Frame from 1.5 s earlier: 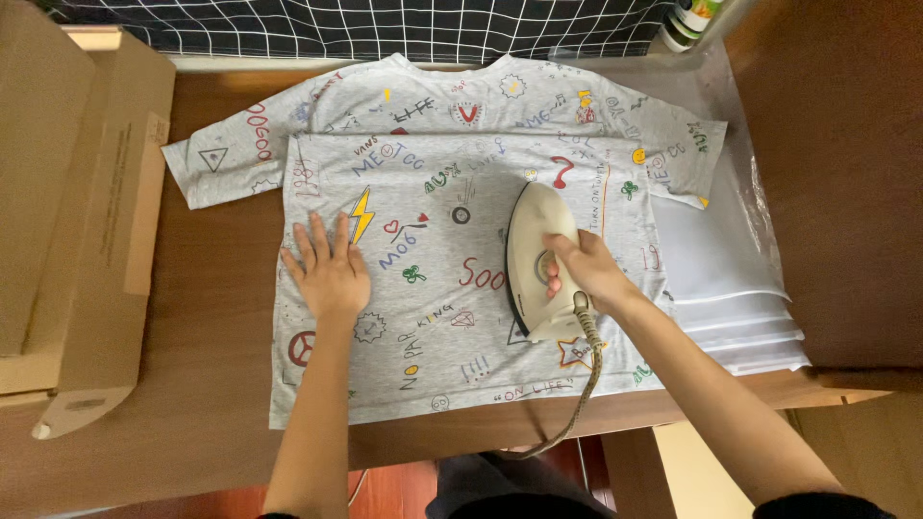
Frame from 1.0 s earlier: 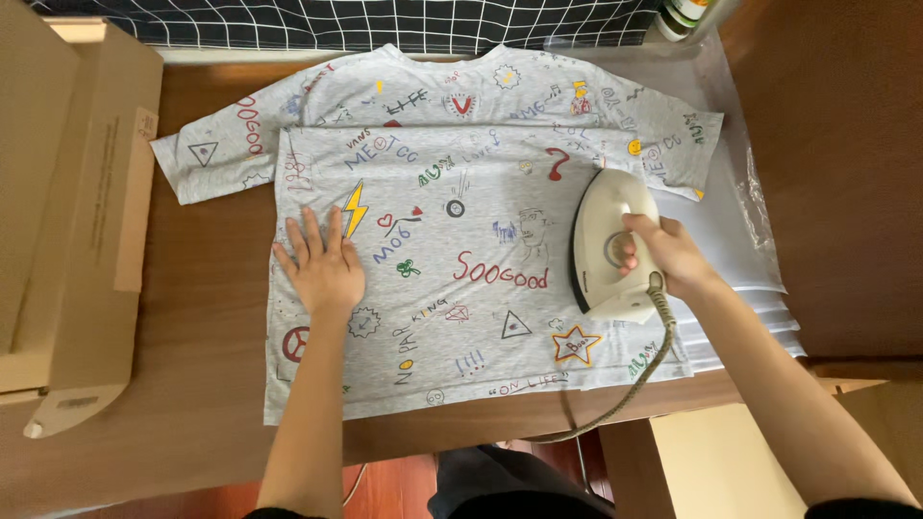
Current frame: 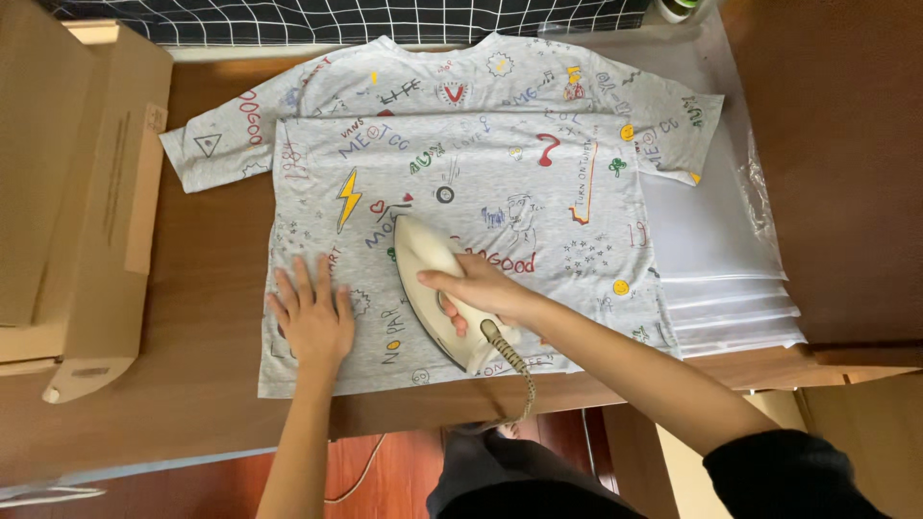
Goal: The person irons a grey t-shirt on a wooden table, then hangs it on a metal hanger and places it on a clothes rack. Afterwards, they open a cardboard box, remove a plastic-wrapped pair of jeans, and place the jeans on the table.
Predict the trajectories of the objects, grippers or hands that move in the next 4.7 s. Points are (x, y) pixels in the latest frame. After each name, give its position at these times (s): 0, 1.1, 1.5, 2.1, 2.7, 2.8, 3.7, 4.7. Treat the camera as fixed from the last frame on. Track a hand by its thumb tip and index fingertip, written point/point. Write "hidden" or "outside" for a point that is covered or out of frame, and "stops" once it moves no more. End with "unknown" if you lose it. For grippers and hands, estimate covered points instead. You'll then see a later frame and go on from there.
white clothes iron: (450, 296) (573, 341) (677, 346) (491, 276) (513, 270) (526, 270) (645, 285) (485, 354)
right hand: (420, 284)/(430, 294) (580, 360)/(605, 344) (686, 359)/(704, 350) (489, 267)/(497, 288) (502, 256)/(521, 266) (512, 255)/(537, 265) (647, 264)/(655, 291) (515, 382)/(507, 357)

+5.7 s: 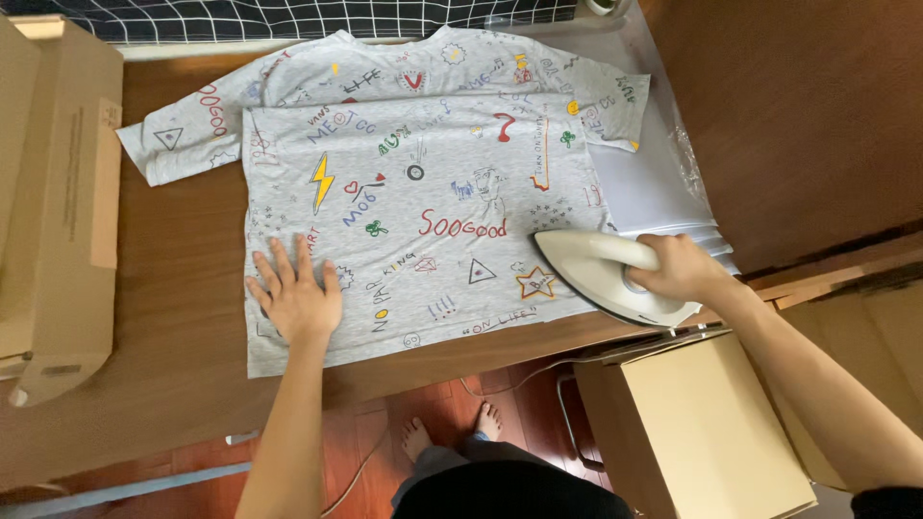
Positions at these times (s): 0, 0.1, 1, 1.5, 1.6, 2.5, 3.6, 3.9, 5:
white clothes iron: (613, 275) (631, 273) (510, 231) (466, 237) (452, 240) (320, 265) (413, 214) (412, 235) (435, 257)
left hand: (330, 274)/(301, 248) (331, 274)/(302, 249) (243, 291)/(233, 265) (237, 305)/(225, 281) (236, 304)/(224, 281) (228, 305)/(224, 281) (239, 311)/(224, 283) (251, 310)/(224, 282) (257, 312)/(223, 283)
right hand: (630, 282)/(636, 262) (643, 276)/(654, 261) (506, 215)/(518, 222) (462, 227)/(470, 232) (451, 230)/(459, 235) (301, 262)/(314, 259) (405, 206)/(418, 199) (406, 230)/(418, 222) (446, 257)/(442, 248)

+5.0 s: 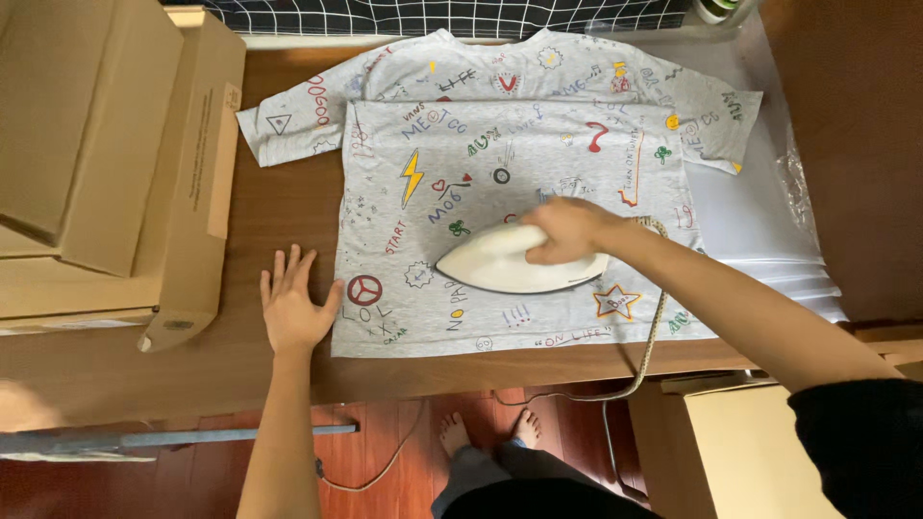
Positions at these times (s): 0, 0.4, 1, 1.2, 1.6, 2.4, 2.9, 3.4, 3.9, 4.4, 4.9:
white clothes iron: (519, 259) (542, 178) (539, 229) (526, 255) (504, 298) (484, 209) (354, 221) (247, 236) (230, 208) (221, 202) (217, 221)
left hand: (342, 291)/(315, 261) (343, 291)/(315, 260) (342, 291)/(315, 260) (342, 292)/(315, 260) (320, 279)/(311, 263) (506, 228)/(480, 240) (359, 230)/(340, 240) (254, 249)/(237, 267) (230, 231)/(216, 243) (222, 228)/(207, 247) (218, 249)/(179, 247)
right hand: (532, 261)/(527, 251) (542, 180)/(553, 167) (539, 231)/(547, 221) (531, 260)/(536, 248) (515, 308)/(512, 295) (482, 306)/(490, 271) (568, 248)/(567, 225) (561, 250)/(560, 216) stops

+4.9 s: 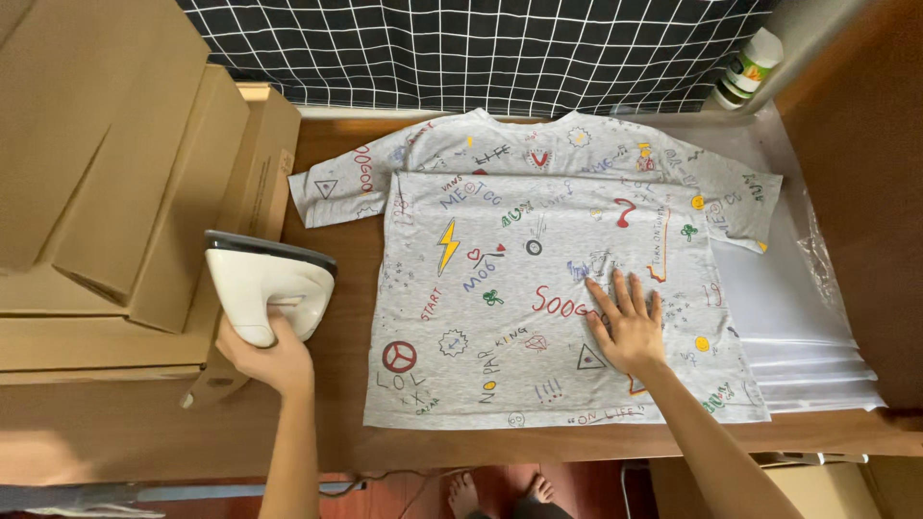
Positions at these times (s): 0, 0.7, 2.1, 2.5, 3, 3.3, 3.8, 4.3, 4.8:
grey doodle-print t-shirt: (544, 268) (544, 268) (534, 256) (543, 264) (541, 318) (552, 354) (585, 410) outside outside
left hand: (270, 318)/(236, 316) (433, 217)/(442, 201) (453, 132)/(444, 141) (486, 132)/(488, 138) (492, 249)/(495, 254) (485, 283)/(492, 289) (482, 443)/(484, 447) outside outside
right hand: (592, 324)/(590, 291) (637, 241)/(628, 230) (620, 149)/(630, 144) (641, 153)/(639, 155) (615, 255)/(616, 248) (634, 301)/(628, 291) (733, 394)/(713, 382) outside outside

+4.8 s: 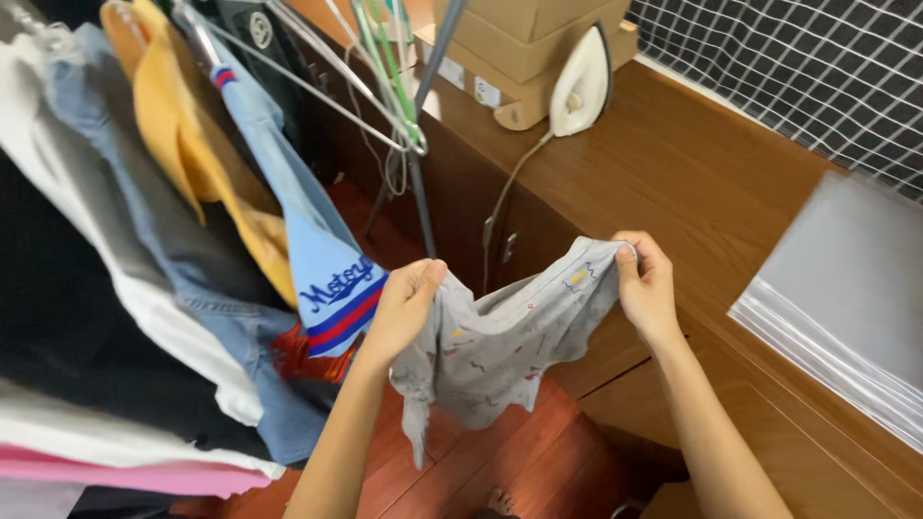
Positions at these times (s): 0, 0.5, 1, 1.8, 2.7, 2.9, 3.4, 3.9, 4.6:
grey doodle-print t-shirt: (498, 339) (432, 340) (457, 317) (439, 294) (452, 309) (446, 312) (404, 331) (399, 358) (385, 362)
silver metal hanger: hidden hidden hidden hidden hidden hidden (384, 60) (384, 56) (402, 34)
left hand: (442, 269)/(436, 307) (415, 351)/(412, 374) (472, 252)/(448, 242) (411, 204)/(418, 237) (384, 271)/(378, 269) (380, 263)/(379, 262) (338, 257)/(339, 256) (316, 290)/(318, 289) (297, 294)/(300, 298)
right hand: (624, 251)/(609, 249) (482, 235)/(473, 237) (451, 210)/(448, 223) (453, 265)/(421, 232) (420, 246)/(412, 254) (425, 258)/(412, 259) (401, 85)/(377, 50) (410, 91)/(399, 69) (430, 50)/(414, 40)

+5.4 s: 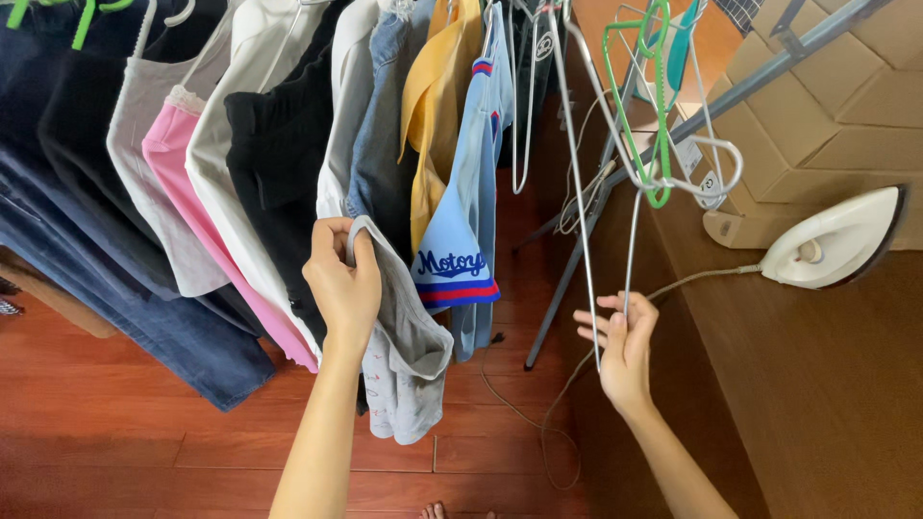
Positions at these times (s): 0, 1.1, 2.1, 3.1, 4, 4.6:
grey doodle-print t-shirt: (404, 343) (409, 366) (310, 386) (323, 379) (299, 376) (275, 360)
silver metal hanger: (598, 195) (579, 323) (446, 318) (410, 309) (397, 322) (372, 333)
left hand: (359, 240)/(359, 241) (356, 282)/(358, 285) (246, 301)/(242, 304) (291, 303)/(289, 302) (180, 330)/(183, 308) (341, 337)/(335, 313)
right hand: (624, 325)/(623, 303) (654, 407)/(627, 407) (561, 342)/(552, 356) (520, 338)/(514, 355) (513, 347)/(517, 372) (470, 361)/(475, 385)

